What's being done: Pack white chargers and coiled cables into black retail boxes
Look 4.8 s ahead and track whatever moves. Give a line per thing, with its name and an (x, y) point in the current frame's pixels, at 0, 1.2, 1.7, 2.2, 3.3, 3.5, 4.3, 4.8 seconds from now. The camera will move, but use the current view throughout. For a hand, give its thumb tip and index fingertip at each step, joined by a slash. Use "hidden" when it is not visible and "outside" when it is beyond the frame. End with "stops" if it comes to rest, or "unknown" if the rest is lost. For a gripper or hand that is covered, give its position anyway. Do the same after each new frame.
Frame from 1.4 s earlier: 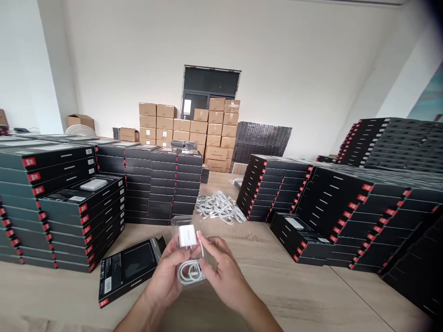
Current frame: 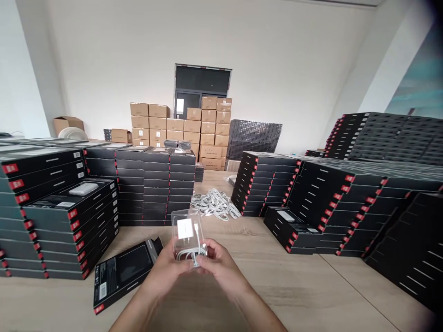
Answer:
clear tray with white charger and cable: (188, 240) (190, 248) (203, 254) (200, 228) (202, 239) (211, 245) (200, 262) (195, 261)
black retail box with window: (126, 272) (126, 272) (133, 265) (158, 269) (180, 255) (184, 259) (200, 257) (194, 260)
left hand: (198, 260)/(194, 239) (190, 265)/(196, 239) (156, 265)/(157, 237) (169, 275)/(180, 240) (183, 273)/(187, 222) (185, 278)/(192, 225) (191, 250)/(183, 226) (181, 244)/(181, 237)
right hand: (195, 255)/(196, 243) (204, 248)/(203, 233) (222, 232)/(219, 226) (223, 232)/(225, 219) (233, 229)/(222, 220) (216, 250)/(212, 232) (224, 233)/(221, 223) (212, 246)/(213, 239)

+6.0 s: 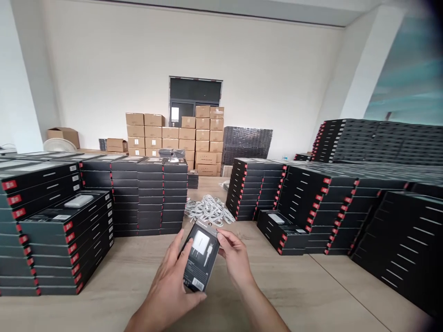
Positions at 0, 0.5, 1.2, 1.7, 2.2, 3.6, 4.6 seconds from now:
clear tray with white charger and cable: (201, 249) (176, 233) hidden hidden hidden hidden hidden
black retail box with window: (199, 259) (172, 242) (77, 199) (69, 198) stops
black retail box with window: (282, 226) (282, 226) (282, 226) (282, 226) (284, 227) (168, 263) (149, 262)
left hand: (195, 289)/(192, 238) (163, 271)/(173, 231) (44, 216)/(80, 192) (116, 226)/(126, 202) (193, 264)/(194, 268) (177, 273)/(191, 240) (159, 271)/(168, 234)
right hand: (219, 232)/(216, 230) (210, 238)/(208, 233) (202, 257)/(196, 258) (204, 263)/(196, 262) (264, 237)/(264, 221) (191, 268)/(187, 244) (213, 240)/(217, 244)

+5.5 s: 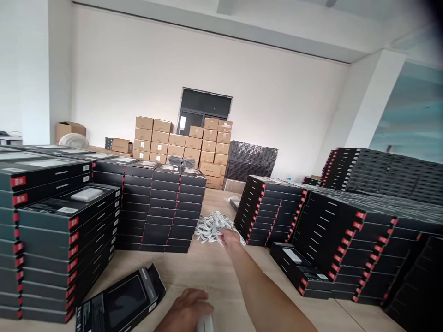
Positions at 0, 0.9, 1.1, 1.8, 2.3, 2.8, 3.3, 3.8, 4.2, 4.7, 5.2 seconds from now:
clear tray with white charger: (206, 324) outside stops
coiled white cable: hidden (208, 294) (213, 299) (221, 295) (221, 298) (224, 291) (217, 292) (215, 291) (217, 291) (219, 297) (215, 296)
left hand: outside/(215, 310) (207, 285)/(207, 306) (214, 296)/(211, 298) (226, 317)/outside (213, 291)/(220, 311) (222, 306)/(225, 314) (219, 301)/(216, 292) (213, 293)/(215, 294) (214, 292)/(216, 310) (218, 299)/(221, 297) (218, 294)/(220, 296)
right hand: (222, 219)/(223, 220) (219, 286)/(212, 287) (227, 282)/(227, 289) (240, 272)/(234, 281) (240, 272)/(238, 286) (240, 275)/(234, 275) (240, 274)/(234, 277) (235, 278)/(238, 255) (235, 279)/(229, 284) (230, 278)/(228, 293) (221, 288)/(225, 289)

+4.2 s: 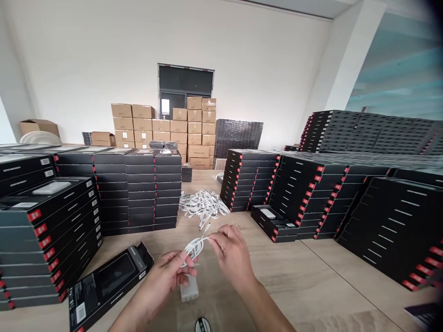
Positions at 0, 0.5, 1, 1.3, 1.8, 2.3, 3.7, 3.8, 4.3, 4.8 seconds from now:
clear tray with white charger: (192, 302) (192, 302) (192, 302) (192, 302) (192, 302) (192, 302) (192, 302) (192, 302) (191, 299) (195, 258)
coiled white cable: (193, 250) (194, 253) (191, 253) (187, 256) (183, 262) (181, 257) (187, 268) (190, 264) (220, 261) (224, 250)
left hand: (188, 250)/(192, 263) (191, 255)/(197, 254) (191, 251)/(196, 252) (190, 253)/(194, 258) (191, 266)/(195, 264) (182, 260)/(183, 263) (193, 259)/(190, 268) (195, 257)/(193, 267) (181, 287)/(165, 296) (193, 271)/(190, 270)
right hand: (210, 238)/(206, 243) (203, 237)/(203, 249) (197, 247)/(200, 247) (197, 243)/(194, 243) (190, 249)/(188, 250) (188, 248)/(189, 251) (195, 252)/(193, 255) (201, 244)/(199, 238) (227, 224)/(221, 241) (229, 224)/(226, 233)

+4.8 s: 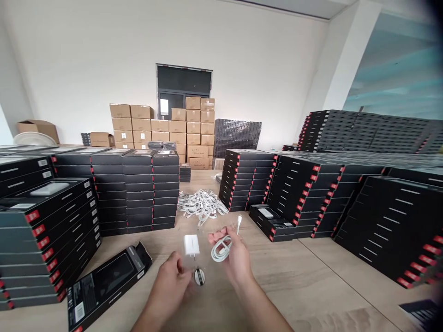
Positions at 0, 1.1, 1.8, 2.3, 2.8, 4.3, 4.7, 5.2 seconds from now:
clear tray with white charger: (193, 257) (176, 237) (180, 242) (174, 239) (181, 246) (186, 255) (181, 252) (174, 251)
coiled white cable: (221, 249) (187, 254) (188, 255) (185, 256) (191, 263) (192, 274) (186, 273) (178, 270)
left hand: (192, 270)/(188, 269) (181, 245)/(176, 233) (192, 259)/(187, 238) (181, 250)/(178, 230) (191, 255)/(182, 230) (193, 271)/(193, 238) (185, 268)/(186, 239) (179, 267)/(179, 237)
right hand: (227, 223)/(223, 232) (198, 243)/(190, 239) (194, 246)/(192, 245) (196, 243)/(192, 237) (199, 241)/(202, 238) (203, 244)/(192, 237) (195, 250)/(187, 238) (192, 259)/(183, 232)

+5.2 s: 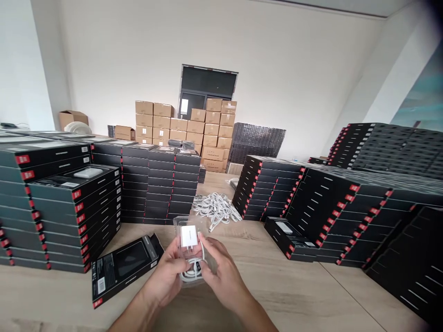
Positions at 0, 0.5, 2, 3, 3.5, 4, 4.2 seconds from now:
black retail box with window: (127, 267) (127, 267) (130, 261) (168, 258) (184, 259) (210, 266) (211, 269)
clear tray with white charger: (190, 249) (188, 248) (211, 249) (205, 243) (217, 250) (211, 248) (212, 253)
coiled white cable: (192, 268) (191, 267) (203, 259) (193, 251) (202, 255) (207, 263) (208, 269)
left hand: (195, 265)/(196, 236) (195, 266)/(196, 233) (148, 265)/(155, 242) (179, 269)/(188, 225) (200, 281)/(198, 226) (196, 250)/(188, 223) (196, 253)/(185, 220)
right hand: (205, 260)/(199, 233) (204, 251)/(196, 232) (230, 239)/(232, 232) (230, 239)/(228, 225) (223, 254)/(217, 239) (235, 236)/(228, 229) (232, 238)/(230, 231)

